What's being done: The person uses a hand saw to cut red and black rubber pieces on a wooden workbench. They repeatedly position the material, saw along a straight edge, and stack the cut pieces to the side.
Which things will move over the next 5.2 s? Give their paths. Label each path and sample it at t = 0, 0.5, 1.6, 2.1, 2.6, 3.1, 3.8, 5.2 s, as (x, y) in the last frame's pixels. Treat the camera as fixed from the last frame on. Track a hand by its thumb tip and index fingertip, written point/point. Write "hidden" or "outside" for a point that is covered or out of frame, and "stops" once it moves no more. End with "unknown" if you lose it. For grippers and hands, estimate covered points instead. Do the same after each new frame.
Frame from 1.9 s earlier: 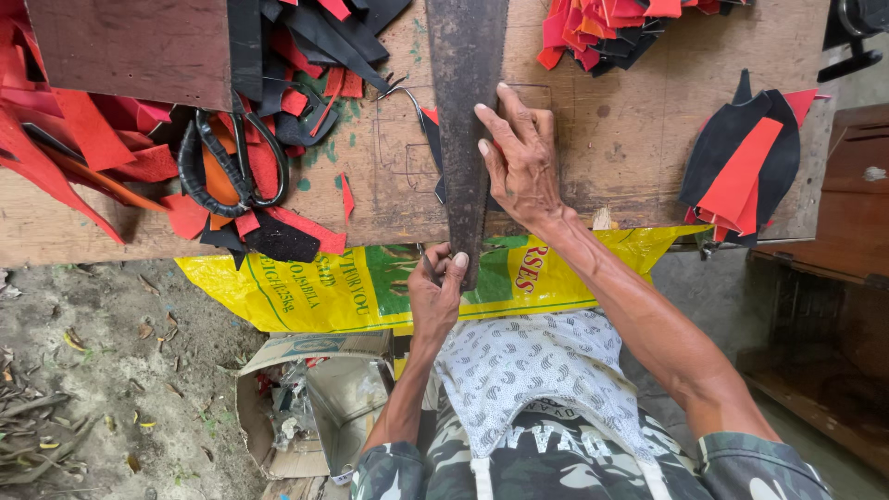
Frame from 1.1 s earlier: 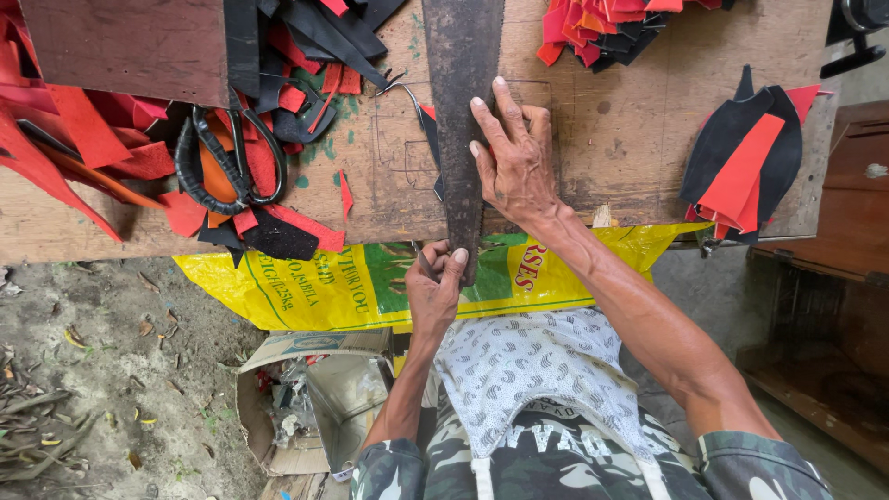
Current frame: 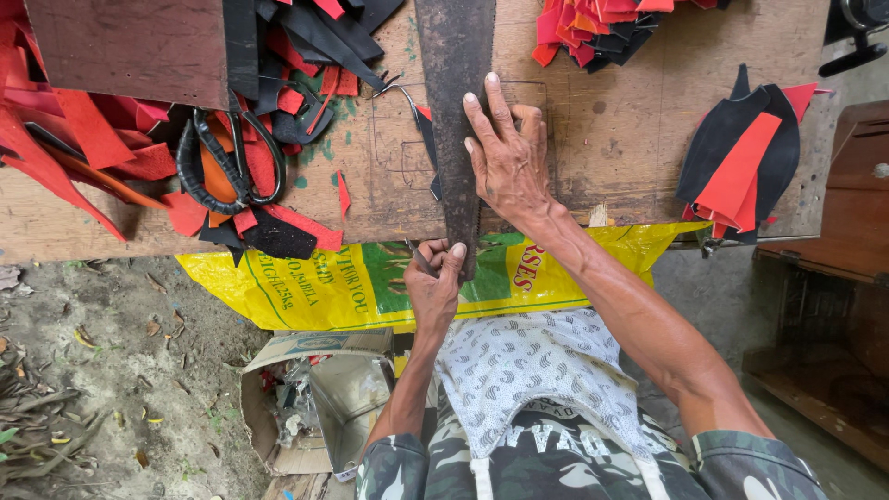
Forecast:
small metal knife: (420, 258) (421, 259) (381, 135) (394, 126) (417, 156) (387, 189) (398, 138) (442, 223)
left hand: (459, 247)/(456, 247) (461, 246)/(458, 245) (404, 115)/(405, 127) (414, 109)/(408, 124) (426, 137)/(427, 135) (408, 162)/(411, 167) (413, 121)/(411, 131) (446, 215)/(442, 217)
right hand: (473, 145)/(470, 99) (463, 154)/(467, 103) (462, 201)/(448, 127) (463, 201)/(449, 126) (466, 200)/(450, 127) (462, 208)/(448, 134) stops

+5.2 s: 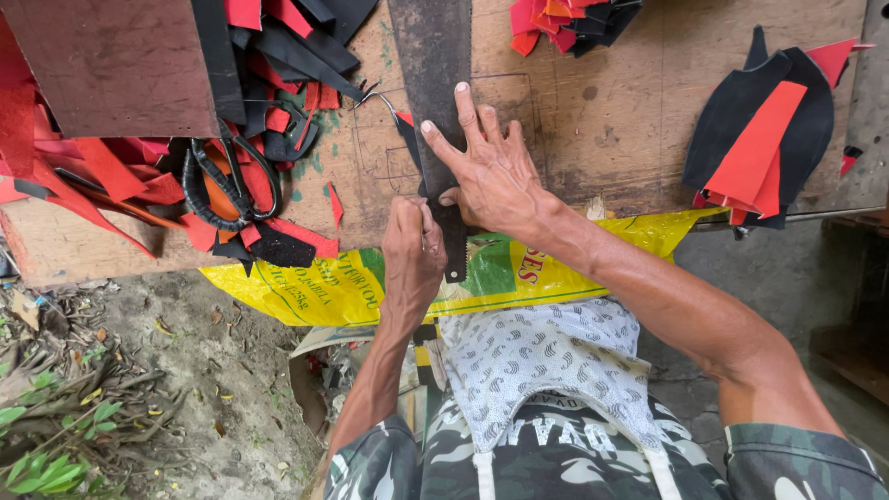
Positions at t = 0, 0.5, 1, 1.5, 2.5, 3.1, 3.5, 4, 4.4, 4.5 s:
hand saw blade: (436, 78) (436, 78) (436, 78) (436, 78) (365, 74) (410, 77) (455, 86) (451, 90) (434, 94) (434, 94)
small metal knife: (424, 222) (367, 141) hidden hidden hidden (377, 284) (425, 280) hidden hidden hidden
red and black rubber piece: (417, 150) (417, 150) (417, 150) (417, 150) (417, 150) (455, 164) (432, 162) stops
left hand: (428, 214)/(423, 216) (385, 117)/(389, 125) (420, 174)/(414, 176) (376, 266)/(382, 249) (309, 261)/(317, 264) (418, 270)/(426, 275) (453, 271)/(463, 272) (447, 259)/(454, 254) (445, 256)/(447, 243) (448, 256)/(448, 240)
right hand: (449, 202)/(426, 126) (450, 203)/(425, 126) (452, 198)/(424, 122) (443, 203)/(426, 126) (463, 96)/(431, 77) (468, 158)/(485, 112) (484, 137)/(503, 115) (478, 190)/(461, 125) (477, 194)/(445, 130) (476, 193)/(442, 128)

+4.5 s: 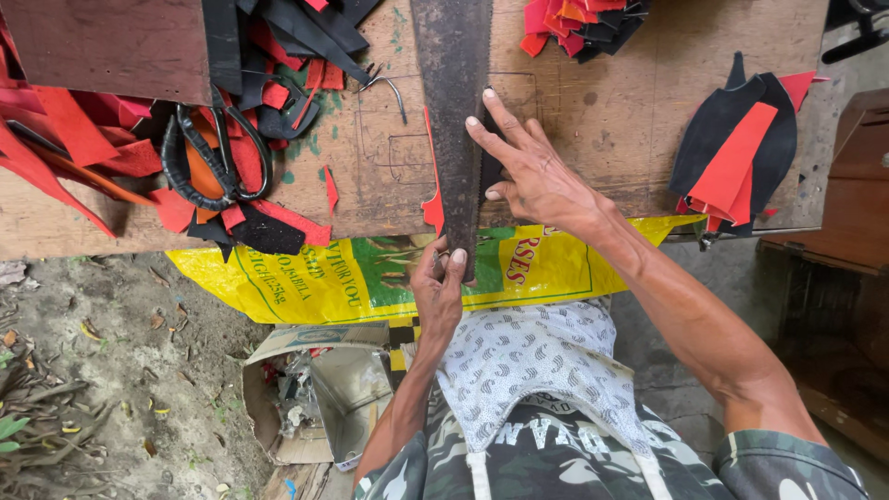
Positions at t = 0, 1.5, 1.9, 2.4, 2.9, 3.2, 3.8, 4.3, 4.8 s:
small metal knife: hidden (434, 262) (434, 260) (400, 244) (355, 223) (359, 224) (394, 137) (396, 129) (436, 208)
left hand: (461, 253)/(459, 238) (460, 246)/(457, 244) (459, 245)/(458, 244) (462, 247)/(461, 247) (369, 202)/(364, 190) (377, 198)/(371, 205) (408, 116)/(411, 130) (417, 110)/(415, 120) (439, 188)/(439, 188)
right hand: (495, 190)/(470, 123) (497, 199)/(467, 113) (471, 213)/(458, 113) (469, 208)/(452, 116) (469, 213)/(451, 119) (475, 218)/(447, 124) stops

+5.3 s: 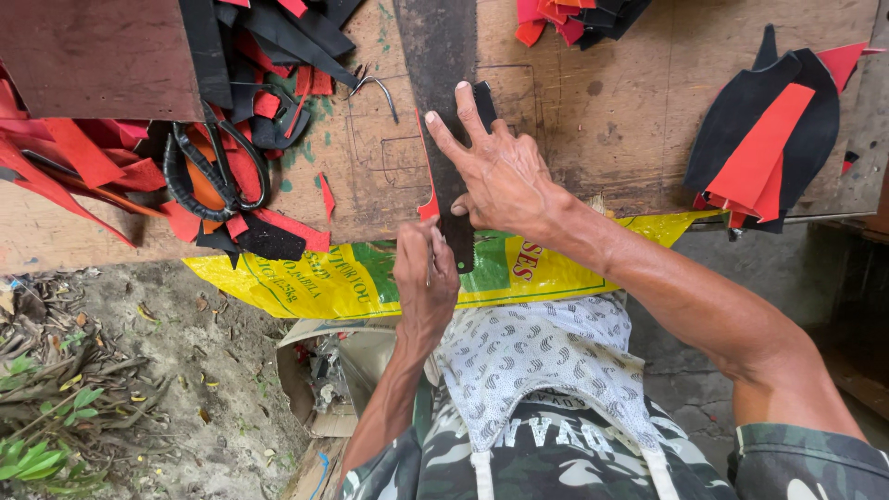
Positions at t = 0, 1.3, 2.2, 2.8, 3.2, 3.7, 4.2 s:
hand saw blade: (440, 69) (440, 69) (429, 52) (361, 23) outside (377, 17) (362, 6)
small metal knife: (432, 257) (418, 216) hidden hidden (283, 242) (275, 240) (251, 236)
red and black rubber piece: (444, 158) (444, 158) (467, 147) (454, 183) (775, 128) (782, 121) (782, 121)
left hand: (435, 232)/(431, 228) (425, 194)/(422, 193) (432, 257)/(439, 264) (286, 241)/(298, 252) (304, 226)/(316, 235) (305, 226)/(309, 221) (289, 227)/(305, 226)
right hand: (467, 214)/(430, 115) (467, 215)/(428, 118) (451, 193)/(448, 99) (475, 158)/(466, 149) (790, 151)/(840, 125) outside outside

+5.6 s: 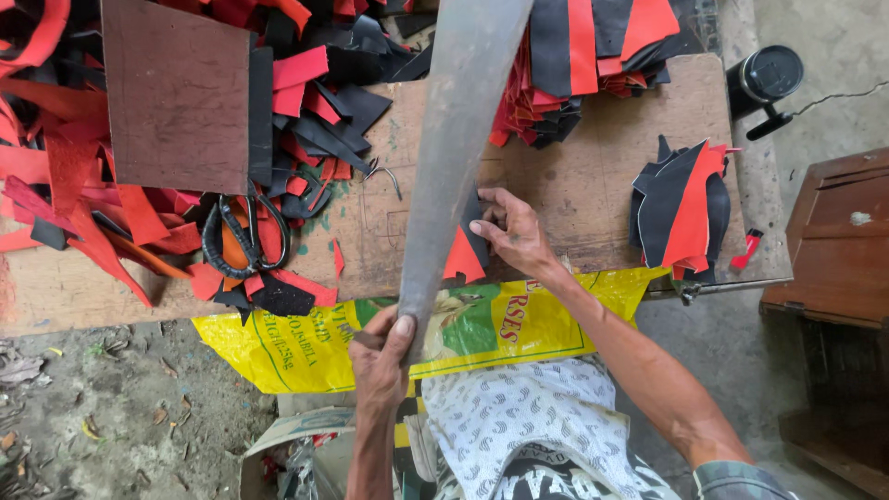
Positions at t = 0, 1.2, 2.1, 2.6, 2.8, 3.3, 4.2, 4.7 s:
hand saw blade: (458, 111) (452, 164) (458, 167) (458, 167) stops
small metal knife: (368, 339) (424, 317) (433, 312) stops
left hand: (406, 321)/(413, 304) (455, 303)/(464, 304) (461, 295)/(468, 302) (460, 294)/(468, 306) stops
right hand: (474, 225)/(478, 196) (493, 251)/(484, 213) (497, 261)/(467, 213) (493, 261)/(469, 213) (493, 262)/(467, 214) (496, 263)/(467, 213) (494, 265)/(466, 214) (497, 255)/(472, 178)

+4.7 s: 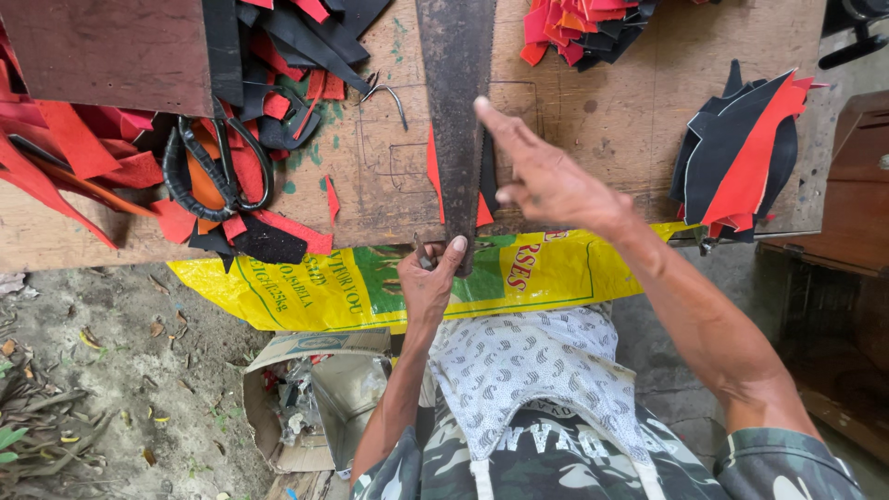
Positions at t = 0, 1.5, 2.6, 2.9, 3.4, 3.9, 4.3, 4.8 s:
hand saw blade: (457, 86) (455, 73) (455, 73) (455, 73) (455, 73) (455, 73) (442, 77) (386, 76)
small metal knife: (421, 254) (386, 148) (442, 255) (390, 174) (400, 143) (395, 273) (409, 272) (294, 261)
red and black rubber piece: (460, 169) (460, 169) (460, 169) (460, 169) (460, 169) (460, 169) (484, 177) (447, 181)
left hand: (459, 241)/(460, 251) (411, 127)/(410, 147) (447, 236)/(446, 229) (411, 154)/(417, 162) (420, 120)/(423, 126) (417, 252)/(419, 247) (435, 260)/(436, 261) (321, 252)/(328, 255)
right hand: (504, 194)/(481, 95) (471, 216)/(451, 137) (469, 217)/(451, 136) (468, 220)/(449, 141) (469, 217)/(451, 136) (468, 216)/(452, 137) (471, 201)/(497, 139) (474, 213)/(464, 119)

